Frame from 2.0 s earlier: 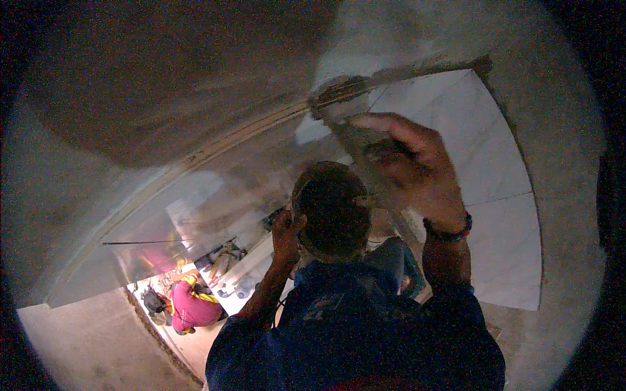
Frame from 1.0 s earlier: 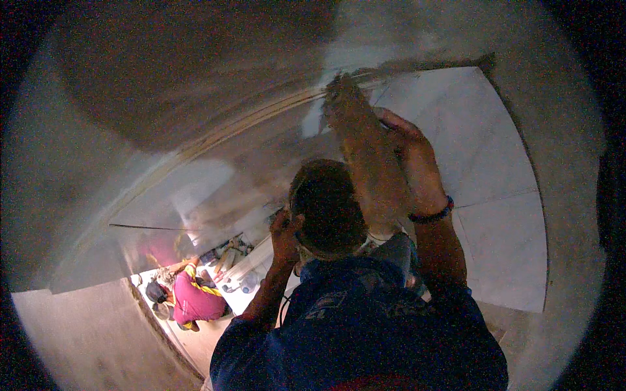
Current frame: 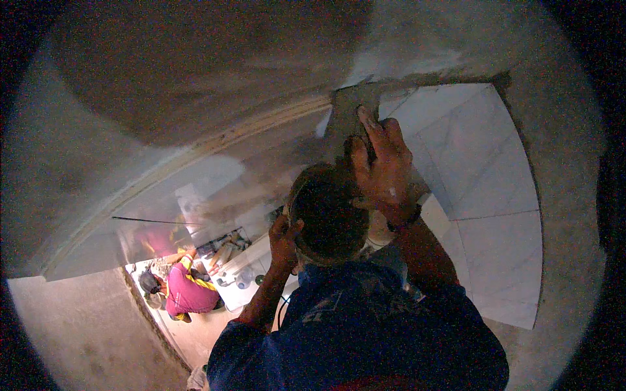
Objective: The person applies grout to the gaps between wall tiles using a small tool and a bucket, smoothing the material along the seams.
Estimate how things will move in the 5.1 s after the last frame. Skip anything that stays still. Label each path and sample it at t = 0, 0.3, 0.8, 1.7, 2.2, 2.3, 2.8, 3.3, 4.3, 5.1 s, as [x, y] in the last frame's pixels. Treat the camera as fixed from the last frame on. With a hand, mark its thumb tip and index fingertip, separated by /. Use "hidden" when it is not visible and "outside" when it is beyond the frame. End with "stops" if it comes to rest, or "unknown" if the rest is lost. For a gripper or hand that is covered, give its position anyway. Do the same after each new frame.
rectangular metal finishing trowel: [354, 137] [371, 162] [393, 192] [438, 80] [483, 91] [470, 88] [428, 84] [338, 152] [343, 169] [461, 111]
small round grout bucket: [328, 213] [330, 217] [335, 225] [345, 207] [366, 189] [367, 189] [339, 204] [320, 214] [321, 234] [336, 226]
left hand: [302, 220]/[298, 226] [305, 221]/[299, 229] [311, 233]/[308, 227] [320, 215]/[317, 207] [337, 197]/[333, 193] [339, 197]/[335, 194] [315, 213]/[312, 215] [299, 226]/[296, 227] [299, 241]/[295, 245] [314, 232]/[308, 237]
right hand: [362, 143]/[365, 113] [389, 170]/[384, 136] [408, 186]/[391, 159] [453, 80]/[426, 69] [494, 83]/[478, 57] [485, 86]/[468, 59] [437, 82]/[407, 64] [343, 153]/[341, 120] [394, 158]/[341, 157] [475, 113]/[462, 100]

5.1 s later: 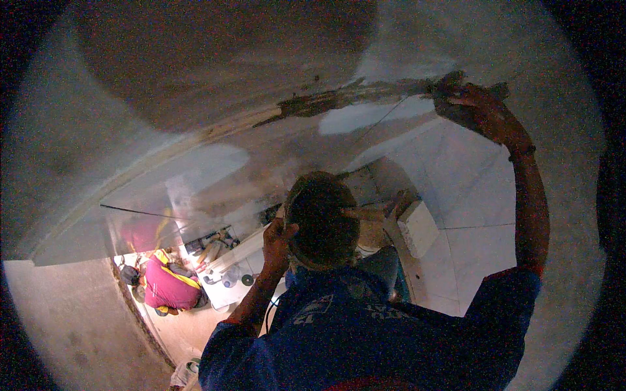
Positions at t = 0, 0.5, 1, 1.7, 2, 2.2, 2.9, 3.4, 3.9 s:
rectangular metal finishing trowel: [458, 106] [441, 136] [334, 177] [371, 184] [393, 155] [367, 147] [407, 143] [426, 126] [445, 138]
small round grout bucket: [322, 220] [328, 209] [305, 220] [300, 222] [305, 220] [309, 221] [320, 214] [327, 208] [332, 210]
left hand: [298, 225]/[291, 230] [302, 218]/[297, 216] [286, 223]/[285, 224] [276, 231]/[274, 227] [280, 229]/[275, 230] [284, 229]/[279, 231] [294, 220]/[289, 222] [301, 214]/[296, 215] [302, 219]/[300, 214]
right hand: [473, 109]/[459, 94] [454, 121]/[440, 106] [357, 153]/[346, 133] [409, 181]/[391, 160] [404, 148]/[409, 118] [380, 146]/[376, 118] [414, 121]/[397, 94] [430, 105]/[417, 81] [449, 115]/[437, 90]

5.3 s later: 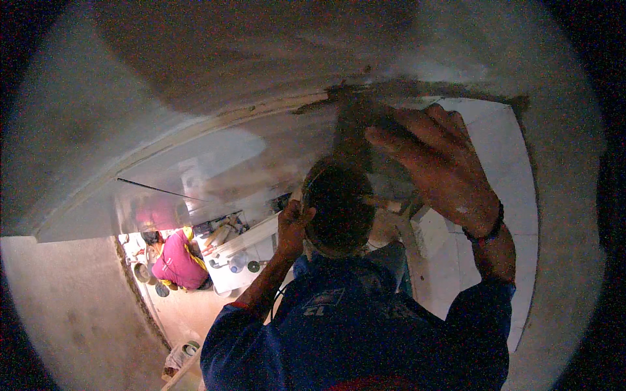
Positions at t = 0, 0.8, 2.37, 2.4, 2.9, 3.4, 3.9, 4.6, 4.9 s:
rectangular metal finishing trowel: [372, 147] [451, 94] [351, 130] [356, 141] [362, 138] [384, 109] [429, 108] [507, 85] [496, 118]
small round grout bucket: [337, 205] [341, 194] [326, 201] [326, 201] [333, 200] [336, 197] [340, 204] [364, 189] [363, 186]
left hand: [316, 211]/[307, 215] [316, 203]/[310, 203] [302, 208]/[290, 215] [302, 208]/[290, 215] [313, 204]/[303, 210] [313, 202]/[303, 209] [314, 212]/[306, 217] [333, 192]/[327, 196] [336, 191]/[329, 193]
right hand: [405, 164]/[379, 133] [482, 99]/[448, 83] [369, 153]/[362, 111] [375, 155]/[369, 113] [384, 141]/[373, 98] [431, 118]/[388, 92] [463, 111]/[428, 96] [512, 89]/[503, 74] [515, 108]/[492, 87]

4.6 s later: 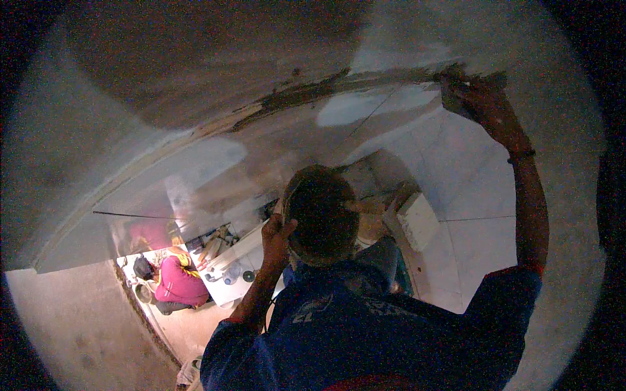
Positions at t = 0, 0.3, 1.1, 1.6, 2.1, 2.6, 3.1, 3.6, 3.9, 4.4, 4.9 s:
rectangular metal finishing trowel: [460, 98] [436, 146] [242, 153] [272, 203] [274, 200] [293, 244] [308, 190] [422, 104] [441, 127] [415, 128] [313, 175]
small round grout bucket: [321, 215] [320, 211] [287, 224] [281, 224] [284, 227] [289, 248] [293, 241] [301, 215] [307, 205] [314, 205] [295, 218]
left hand: [294, 221]/[289, 224] [297, 219]/[291, 220] [269, 230]/[263, 237] [264, 231]/[258, 238] [266, 234]/[259, 241] [271, 255]/[266, 259] [274, 247]/[267, 253] [278, 226]/[274, 228] [284, 214]/[283, 208] [287, 213]/[283, 214] [276, 227]/[271, 227]
right hand: [465, 102]/[455, 86] [455, 136]/[435, 112] [251, 163]/[247, 130] [280, 204]/[270, 169] [283, 192]/[267, 158] [327, 248]/[289, 243] [352, 188]/[306, 184] [434, 107]/[412, 97] [453, 117]/[443, 99] [429, 107]/[416, 97] [332, 158]/[326, 137]

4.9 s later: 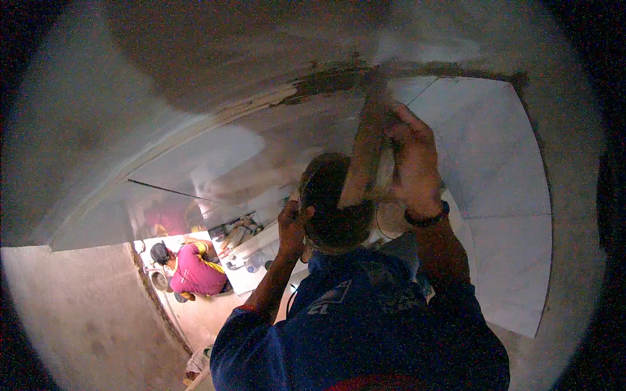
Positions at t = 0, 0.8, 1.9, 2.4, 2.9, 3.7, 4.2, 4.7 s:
rectangular metal finishing trowel: [366, 147] [387, 153] [468, 67] [519, 77] [508, 61] [435, 110] [314, 169] [301, 203]
small round grout bucket: [334, 202] [321, 199] [349, 175] [358, 177] [351, 180] [349, 209] [294, 220] [311, 226]
left hand: [312, 211]/[306, 212] [298, 208]/[294, 208] [315, 181]/[304, 187] [318, 182]/[308, 190] [316, 190]/[302, 198] [320, 217]/[314, 220] [291, 217]/[291, 220] [291, 234]/[282, 242]
right hand: [390, 127]/[381, 105] [393, 143]/[374, 128] [481, 39]/[466, 36] [537, 80]/[523, 65] [511, 54]/[506, 45] [465, 66]/[436, 46] [283, 125]/[281, 102] [312, 192]/[324, 152]

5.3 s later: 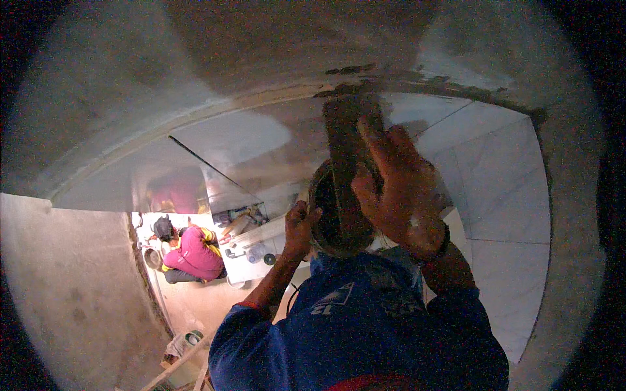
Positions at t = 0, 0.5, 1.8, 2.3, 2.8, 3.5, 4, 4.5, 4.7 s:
rectangular metal finishing trowel: [350, 166] [366, 173] [461, 95] [545, 153] [495, 163] [290, 208] [484, 147] [419, 111] [365, 127]
small round grout bucket: [335, 208] [337, 206] [362, 202] [379, 217] [379, 218] [366, 204] [354, 199] [356, 203] [350, 215]
left hand: [319, 210]/[307, 218] [323, 203]/[314, 210] [338, 206]/[329, 213] [353, 219]/[346, 223] [353, 223]/[347, 226] [328, 224]/[322, 226] [329, 203]/[321, 204] [331, 205]/[321, 209] [325, 206]/[321, 202]
right hand: [360, 170]/[360, 119] [368, 149]/[355, 117] [489, 104]/[459, 84] [547, 155]/[542, 130] [512, 152]/[501, 130] [304, 199]/[288, 167] [505, 144]/[494, 127] [437, 93]/[429, 74] [388, 108]/[384, 80]

